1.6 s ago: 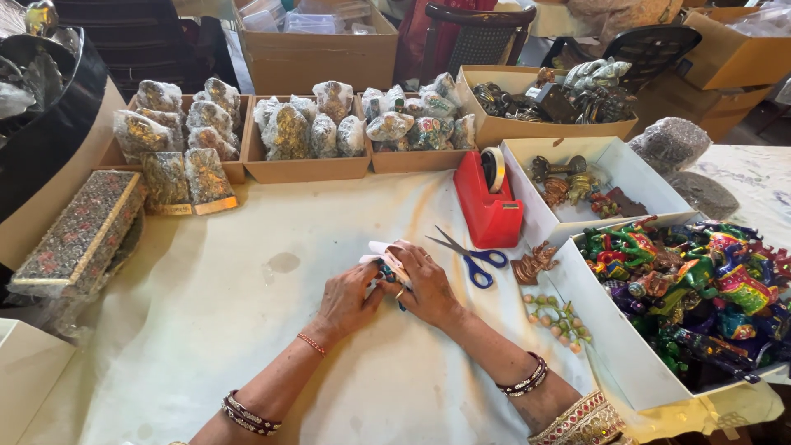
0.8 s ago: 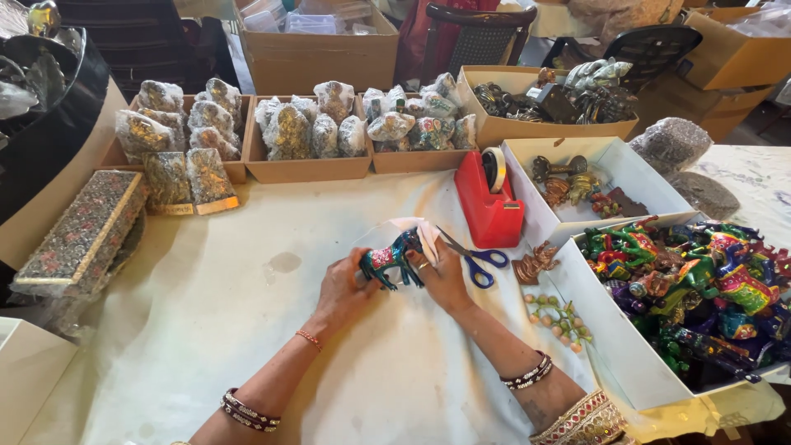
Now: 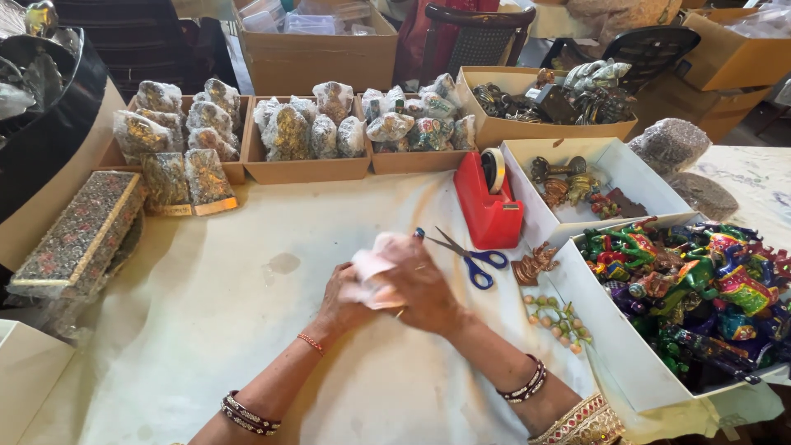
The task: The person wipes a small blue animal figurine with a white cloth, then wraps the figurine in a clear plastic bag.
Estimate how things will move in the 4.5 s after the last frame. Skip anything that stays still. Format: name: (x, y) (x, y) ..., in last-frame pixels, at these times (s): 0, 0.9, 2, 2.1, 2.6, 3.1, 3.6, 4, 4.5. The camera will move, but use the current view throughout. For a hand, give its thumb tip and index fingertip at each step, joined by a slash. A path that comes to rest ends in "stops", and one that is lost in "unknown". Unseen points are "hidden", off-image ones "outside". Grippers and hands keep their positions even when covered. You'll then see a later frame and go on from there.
small blue horse figurine: (402, 250) (407, 240) (413, 237) (413, 237) (397, 259) (398, 260) (396, 259) (401, 251) (385, 248)
white cloth: (376, 269) (380, 262) (395, 251) (380, 265) (446, 224) (451, 233) (444, 230) (463, 246) (463, 246)
left hand: (386, 291)/(383, 264) (387, 284)/(379, 273) (388, 287)/(378, 268) (382, 291)/(375, 277) (391, 285)/(386, 254) (390, 285)/(385, 254) (390, 284)/(385, 252) (357, 265)/(363, 245) (386, 286)/(381, 280)
right hand: (387, 285)/(392, 249) (402, 278)/(381, 257) (412, 266)/(393, 246) (402, 277)/(380, 258) (453, 244)/(449, 225) (445, 237)/(456, 234) (435, 234)/(444, 215) (374, 300)/(378, 285) (365, 332)/(361, 312)

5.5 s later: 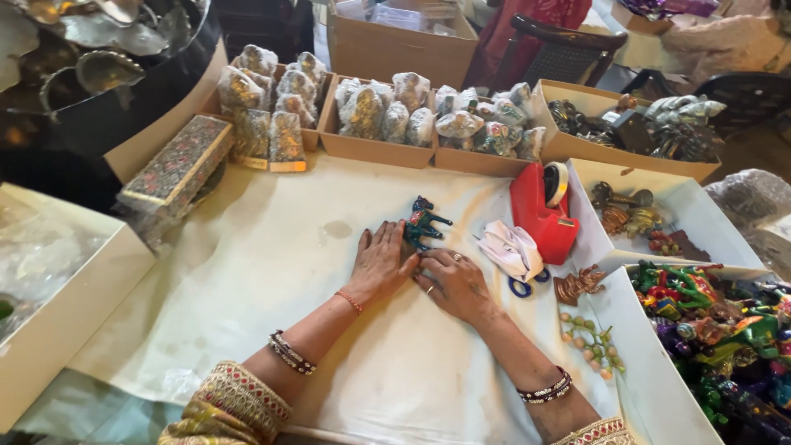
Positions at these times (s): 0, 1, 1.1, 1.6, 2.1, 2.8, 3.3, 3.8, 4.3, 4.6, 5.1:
clear plastic bag: hidden hidden hidden hidden hidden outside outside (330, 360) (347, 345) (339, 348) (382, 298)
clear plastic bag: hidden hidden hidden hidden hidden hidden hidden (252, 338) (275, 317) (274, 323) (327, 296)
clear plastic bag: hidden hidden hidden hidden hidden hidden hidden outside (188, 436) (177, 444) outside
left hand: (414, 256)/(399, 220) (121, 428)/(65, 410) (139, 438)/(78, 434) outside (156, 442)/(150, 442) outside outside/(161, 443) (364, 371)/(373, 359) (334, 401)/(305, 340) (280, 419)/(271, 379) outside
right hand: (418, 280)/(418, 264) (428, 276)/(426, 263) (427, 276)/(425, 263) (427, 277)/(424, 264) (427, 279)/(425, 266) (428, 279)/(425, 264) (427, 277)/(424, 264) (370, 383)/(364, 332) (386, 330)/(377, 329) (396, 329)/(377, 322) (421, 275)/(412, 274)

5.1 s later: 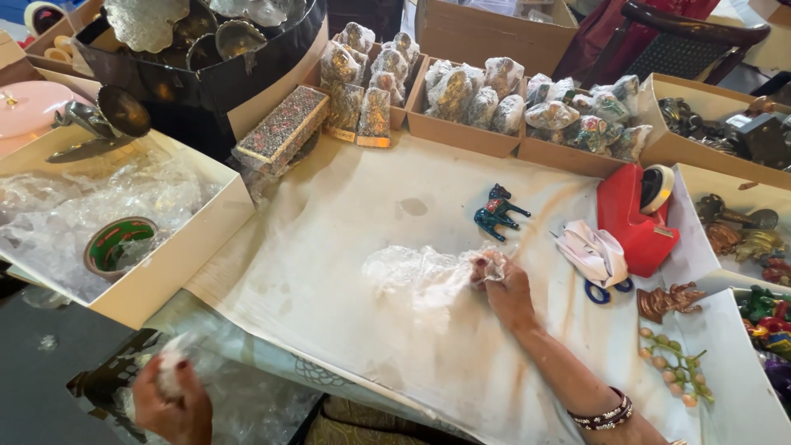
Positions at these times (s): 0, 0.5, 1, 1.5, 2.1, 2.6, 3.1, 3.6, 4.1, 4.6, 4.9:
clear plastic bag: (442, 279) (434, 287) (429, 277) (413, 301) (413, 307) (414, 307) (414, 306) (412, 305) (432, 271) (456, 245) (461, 252)
clear plastic bag: (391, 267) (386, 260) (384, 244) (383, 267) (310, 299) (153, 382) hidden hidden hidden hidden hidden
left hand: (196, 361)/(175, 358) (264, 385)/(230, 371) (243, 378)/(230, 378) (367, 308)/(363, 254) (302, 313)/(316, 303) (169, 383)/(167, 378) (269, 387)/(234, 378) (257, 383)/(237, 379) (338, 385)/(356, 350) (458, 226)/(457, 210) (462, 240)/(461, 247)
right hand: (486, 264)/(476, 262) (479, 274)/(470, 267) (474, 274)/(467, 267) (456, 290)/(456, 279) (462, 303)/(449, 284) (457, 296)/(450, 284) (459, 297)/(452, 283) (455, 294)/(449, 282) (476, 271)/(471, 264) (496, 256)/(491, 246) (510, 257)/(508, 239)

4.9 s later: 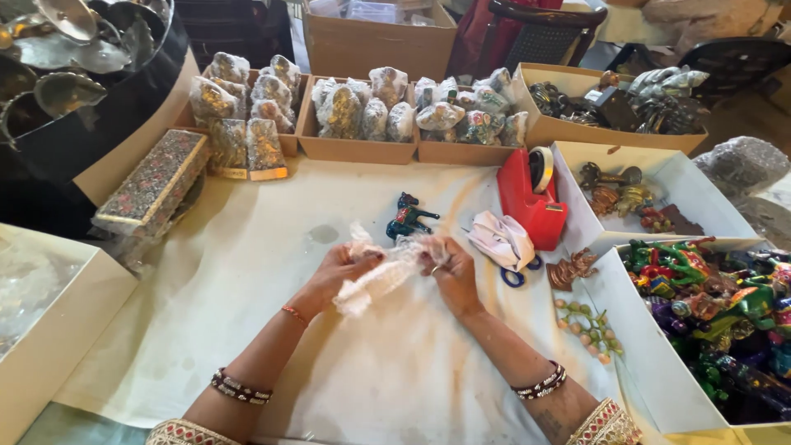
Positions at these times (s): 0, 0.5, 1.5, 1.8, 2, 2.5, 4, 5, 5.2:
clear plastic bag: (381, 269) (385, 264) (399, 257) (402, 261) (400, 253) (408, 252) (393, 260) stops
left hand: (378, 258)/(379, 264) (379, 254)/(379, 253) (377, 266)/(366, 236) (412, 326)/(419, 295) (401, 297)/(396, 288) (410, 304)/(407, 273) (378, 264)/(381, 258) (379, 254)/(381, 263) (386, 270)/(384, 259)
right hand: (429, 261)/(423, 243) (412, 262)/(407, 254) (432, 244)/(430, 235) (428, 246)/(426, 236) (427, 248)/(425, 238) (427, 257)/(425, 236) (417, 253)/(412, 259) (412, 261)/(413, 263) (413, 260)/(414, 255)

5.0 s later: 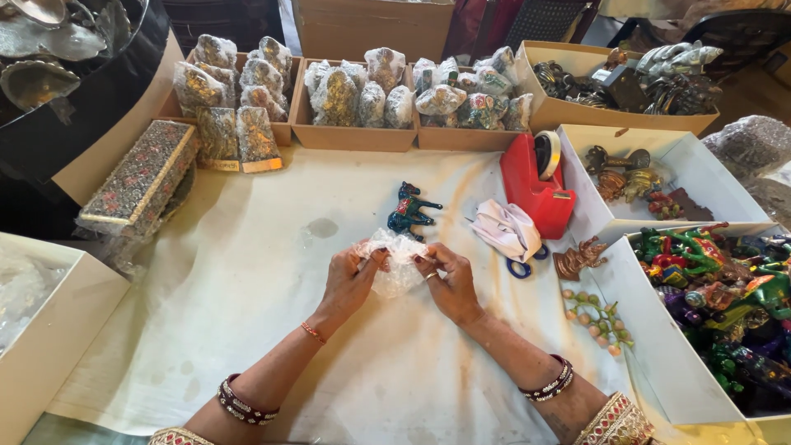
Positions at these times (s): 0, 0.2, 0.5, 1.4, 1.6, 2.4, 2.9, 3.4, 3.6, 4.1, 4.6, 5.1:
left hand: (383, 251)/(386, 261) (390, 268)/(389, 257) (383, 275)/(395, 259) (393, 268)/(398, 264) (393, 269)/(397, 265) (400, 274)/(397, 253) (392, 262)/(391, 262) (394, 263)/(393, 258) (393, 264)/(391, 256) (383, 268)/(385, 261) (382, 269)/(385, 260) (381, 257)/(380, 272)
right hand: (417, 259)/(418, 260) (419, 257)/(419, 253) (416, 262)/(416, 255) (423, 254)/(422, 259) (426, 252)/(423, 258) (425, 252)/(422, 253) (411, 262)/(413, 261) (417, 259)/(413, 255) (416, 260)/(416, 255) (408, 271)/(405, 267) (407, 280)/(404, 271) (411, 268)/(409, 258)

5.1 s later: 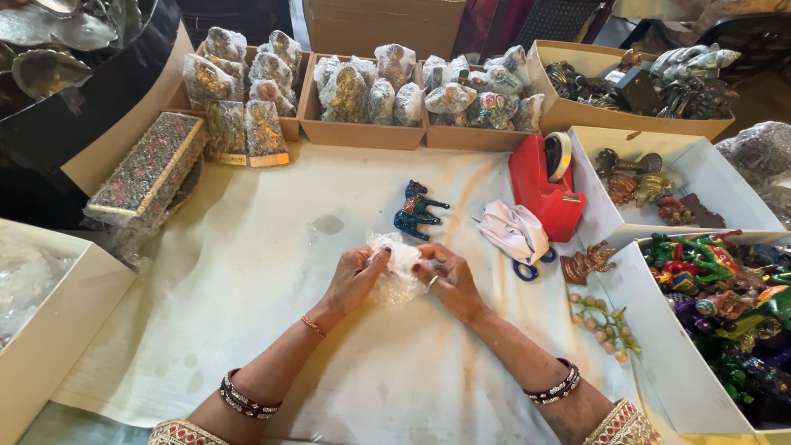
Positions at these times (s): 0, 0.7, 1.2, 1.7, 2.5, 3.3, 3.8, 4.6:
clear plastic bag: (397, 267) (387, 266) (387, 264) (387, 261) (393, 264) (388, 248) (390, 242) (407, 291)
left hand: (389, 254)/(387, 270) (387, 264)/(392, 252) (387, 262)/(394, 253) (384, 253)/(380, 254) (386, 258)/(391, 258) (384, 259)/(384, 253) (415, 294)/(419, 247) (399, 254)/(391, 260)
right hand: (419, 266)/(416, 257) (418, 280)/(412, 270) (413, 272)/(416, 263) (414, 269)/(419, 264) (422, 272)/(420, 268) (436, 249)/(435, 245) (422, 260)/(419, 245) (423, 263)/(415, 259)

